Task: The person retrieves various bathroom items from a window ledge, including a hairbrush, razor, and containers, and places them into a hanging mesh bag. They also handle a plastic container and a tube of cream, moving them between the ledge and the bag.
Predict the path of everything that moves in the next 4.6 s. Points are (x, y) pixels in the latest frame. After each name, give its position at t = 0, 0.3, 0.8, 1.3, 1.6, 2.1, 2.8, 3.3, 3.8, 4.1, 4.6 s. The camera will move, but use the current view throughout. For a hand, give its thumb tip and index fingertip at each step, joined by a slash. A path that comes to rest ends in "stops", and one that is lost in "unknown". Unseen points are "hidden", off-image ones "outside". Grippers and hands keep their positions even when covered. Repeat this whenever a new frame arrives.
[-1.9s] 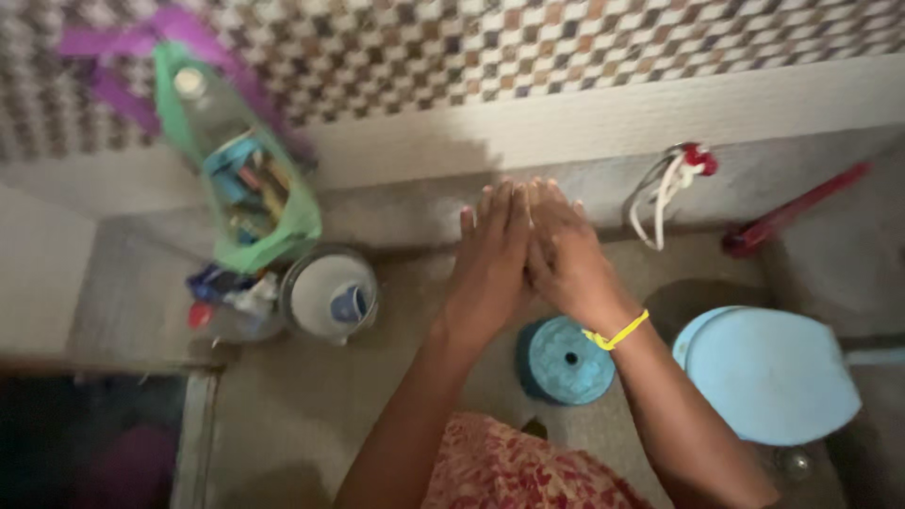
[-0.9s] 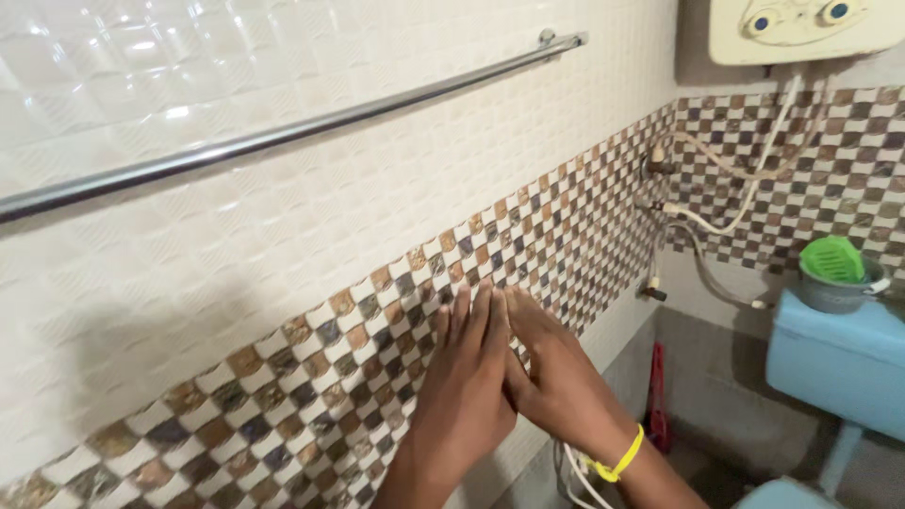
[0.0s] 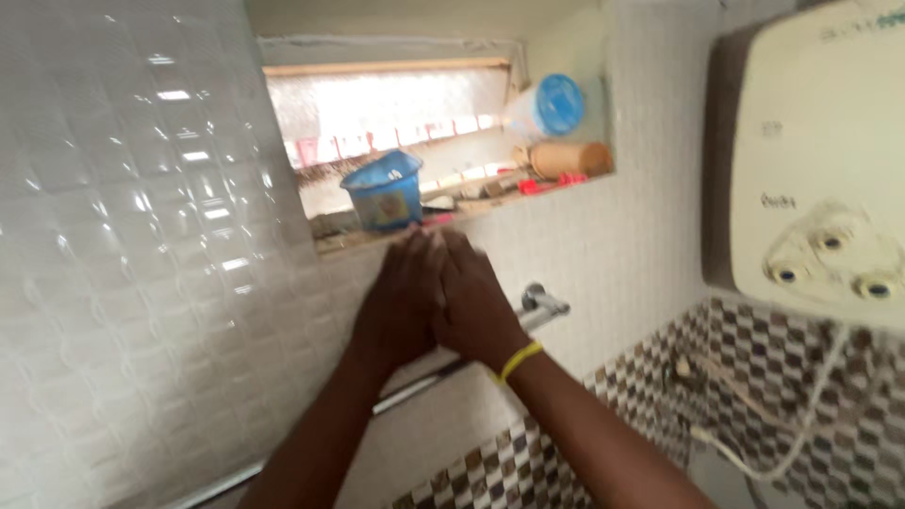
bunch of small flattened white wrappers: (440, 205) (440, 205) hidden hidden hidden hidden (467, 144) hidden hidden hidden (480, 129)
left hand: (443, 295)/(445, 242) (451, 284)/(457, 232) (440, 186)/(450, 171) (456, 156)/(468, 133) (450, 153)/(452, 132) (422, 167)/(415, 169) (445, 147)/(444, 153) (450, 154)/(445, 136) (448, 151)/(445, 144) (443, 152)/(438, 143) (453, 166)/(464, 140)
right hand: (431, 286)/(429, 235) (438, 280)/(444, 224) (447, 195)/(447, 181) (463, 158)/(456, 148) (463, 181)/(460, 176) (433, 188)/(438, 188) (455, 138)/(456, 139) (483, 163)/(481, 156) (478, 171)/(479, 162) (463, 169)/(461, 162) (498, 116)/(497, 92)

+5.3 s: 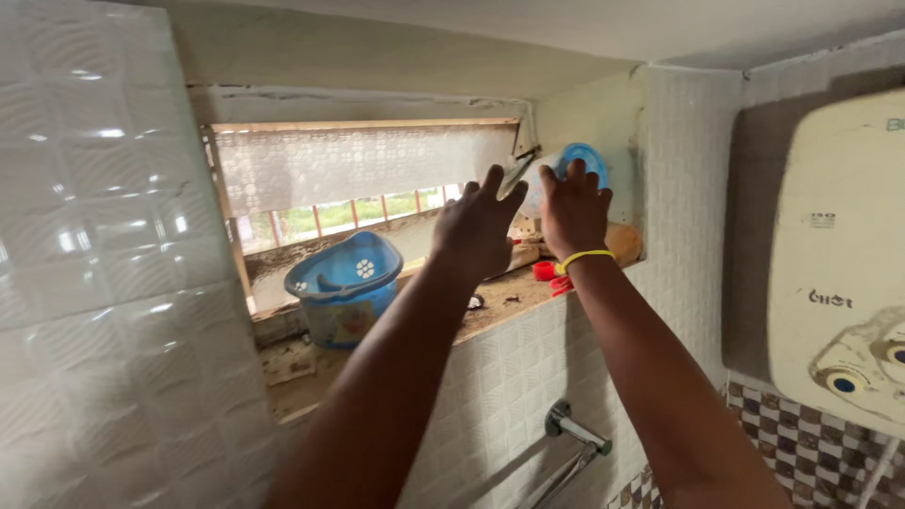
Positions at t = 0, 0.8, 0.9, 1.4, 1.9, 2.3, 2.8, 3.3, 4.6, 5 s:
clear patterned jar with blue lid: (573, 173) (515, 202) (514, 203) (530, 208) (551, 213) (528, 196) (520, 190) (608, 218) outside outside
tan plastic container: (619, 245) (619, 245) (619, 245) (580, 234) (595, 235) (597, 190) (641, 196) (820, 301) hidden hidden
bunch of small flattened white wrappers: (519, 171) (479, 132) (478, 137) (500, 149) (535, 165) (508, 150) (500, 141) (607, 168) outside outside
left hand: (501, 248)/(518, 193) (538, 200)/(490, 129) (536, 193)/(485, 132) (559, 210)/(518, 157) (570, 241)/(549, 181) (555, 219)/(524, 156) (554, 208)/(518, 150) (665, 259)/(621, 199) outside outside
right hand: (550, 201)/(548, 173) (539, 185)/(516, 121) (537, 185)/(517, 120) (578, 251)/(589, 209) (571, 248)/(592, 233) (585, 203)/(604, 161) (620, 188)/(648, 134) (767, 254)/(787, 191) unknown

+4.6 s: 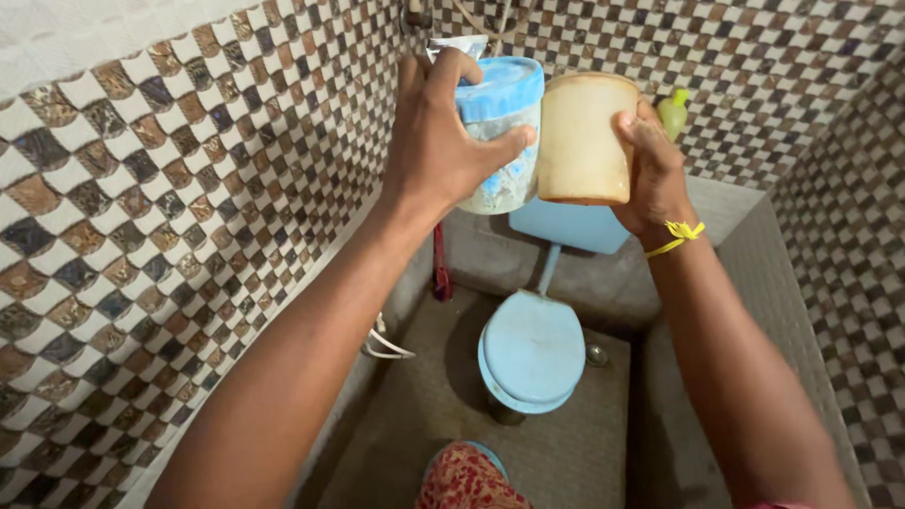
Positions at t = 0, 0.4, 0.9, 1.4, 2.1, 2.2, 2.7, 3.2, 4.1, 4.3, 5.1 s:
clear patterned jar with blue lid: (496, 136) (533, 119) (670, 92) (661, 121) (631, 115) (627, 114) (654, 70) (673, 63) (658, 90) (643, 98) (673, 108)
tan plastic container: (587, 139) (626, 129) (726, 111) (688, 135) (648, 119) (645, 114) (662, 71) (668, 99) (718, 73) stops
bunch of small flattened white wrappers: (457, 48) (500, 41) (647, 52) (640, 112) (608, 113) (604, 113) (632, 67) (654, 58) (647, 55) (626, 58) (658, 71)
left hand: (521, 137)/(469, 86) (551, 127)/(510, 71) (680, 103)/(659, 62) (664, 142)/(651, 113) (633, 136)/(618, 114) (629, 136)/(615, 114) (656, 91)/(642, 67) (674, 83)/(663, 57) (672, 94)/(652, 66) (653, 97)/(632, 73) (677, 108)/(665, 84)
right hand: (624, 118)/(594, 90) (660, 119)/(659, 84) (728, 109)/(772, 94) (679, 141)/(706, 131) (634, 134)/(654, 117) (629, 130)/(649, 112) (643, 89)/(663, 69) (650, 114)/(657, 100) (670, 64)/(633, 84) (655, 64)/(609, 85) (668, 116)/(666, 99)

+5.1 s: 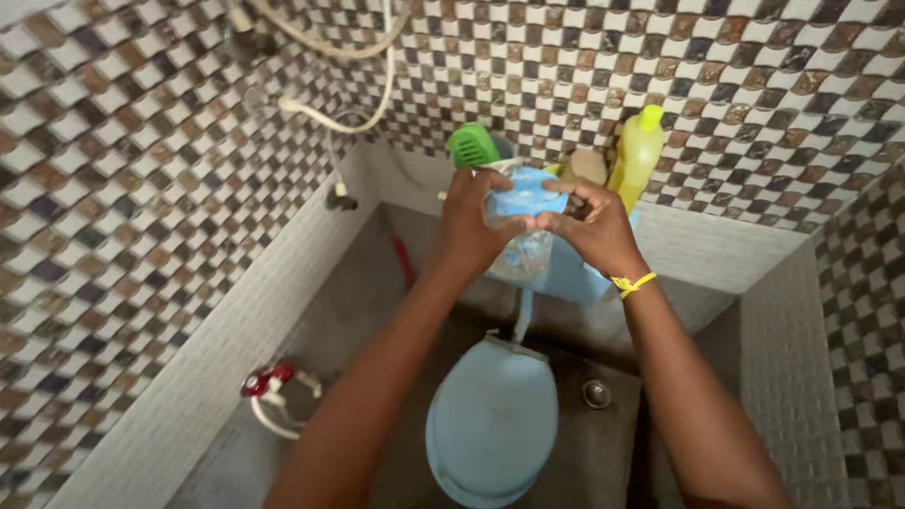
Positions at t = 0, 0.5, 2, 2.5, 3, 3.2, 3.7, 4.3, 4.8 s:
clear patterned jar with blue lid: (523, 223) (562, 142) (565, 138) (620, 163) stops
bunch of small flattened white wrappers: (495, 168) (531, 124) (543, 122) (521, 174) (283, 329) (159, 422) outside outside hidden
left hand: (530, 225)/(506, 189) (541, 158)/(536, 136) (556, 159)/(551, 135) (516, 189)/(518, 185) (279, 337)/(274, 317) (142, 446)/(142, 421) outside outside outside
right hand: (539, 222)/(545, 190) (550, 150)/(582, 124) (559, 163)/(574, 130) (534, 178)/(536, 168) (313, 318)/(307, 298) (196, 412)/(188, 386) outside outside outside

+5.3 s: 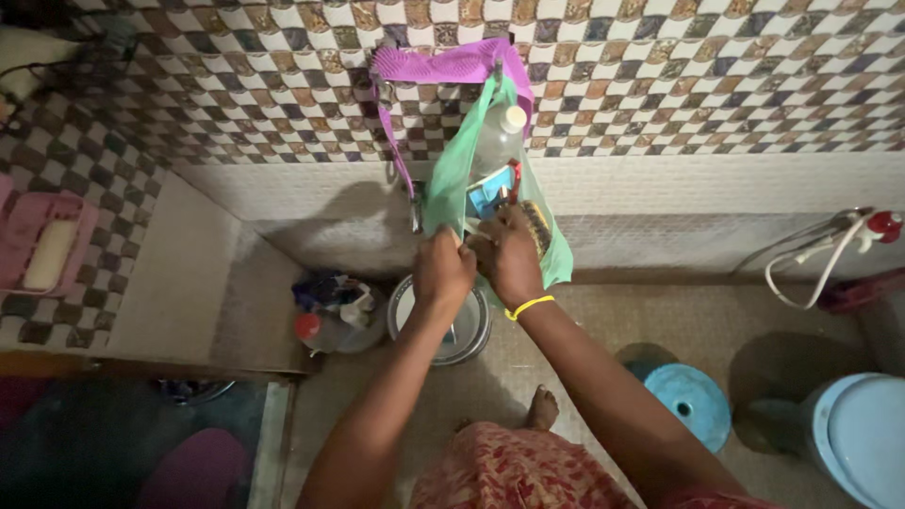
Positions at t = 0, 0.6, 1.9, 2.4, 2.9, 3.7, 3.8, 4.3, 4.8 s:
left hand: (466, 247)/(455, 244) (467, 244)/(458, 241) (808, 427)/(858, 355) unknown
right hand: (474, 244)/(483, 230) (503, 259)/(498, 242) (795, 421)/(858, 374) outside unknown

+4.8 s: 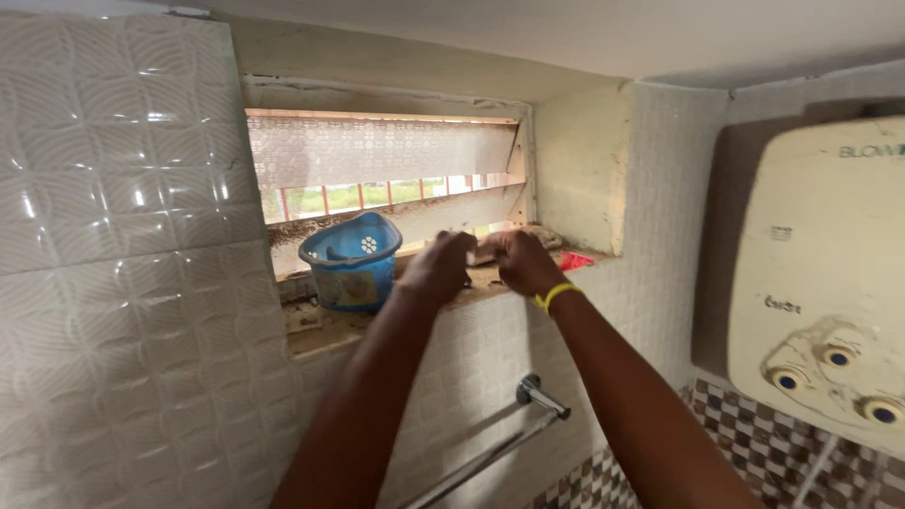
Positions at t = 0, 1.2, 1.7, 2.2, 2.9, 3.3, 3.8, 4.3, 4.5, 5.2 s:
red plastic razors: (574, 262) (552, 270) (528, 262) (502, 239) (501, 228) (484, 214) (477, 208) (470, 200) (474, 202) (481, 204)
dusty white and green tube: (485, 253) (485, 253) (485, 253) hidden hidden (498, 243) (508, 217) (492, 207) (495, 208) (501, 208)
left hand: (464, 266)/(474, 255) (473, 265)/(478, 259) (532, 270)/(506, 273) (493, 274)/(492, 270) (488, 248)/(496, 226) (486, 244)/(469, 230) (482, 251)/(465, 227) (503, 234)/(468, 224) stops
right hand: (500, 251)/(480, 247) (544, 263)/(545, 240) (535, 263)/(526, 258) (514, 213)/(509, 212) (497, 250)/(499, 250) (503, 240)/(484, 229) (530, 217)/(510, 209) (503, 212)/(491, 201) (516, 235)/(522, 231) (540, 216)/(534, 212)

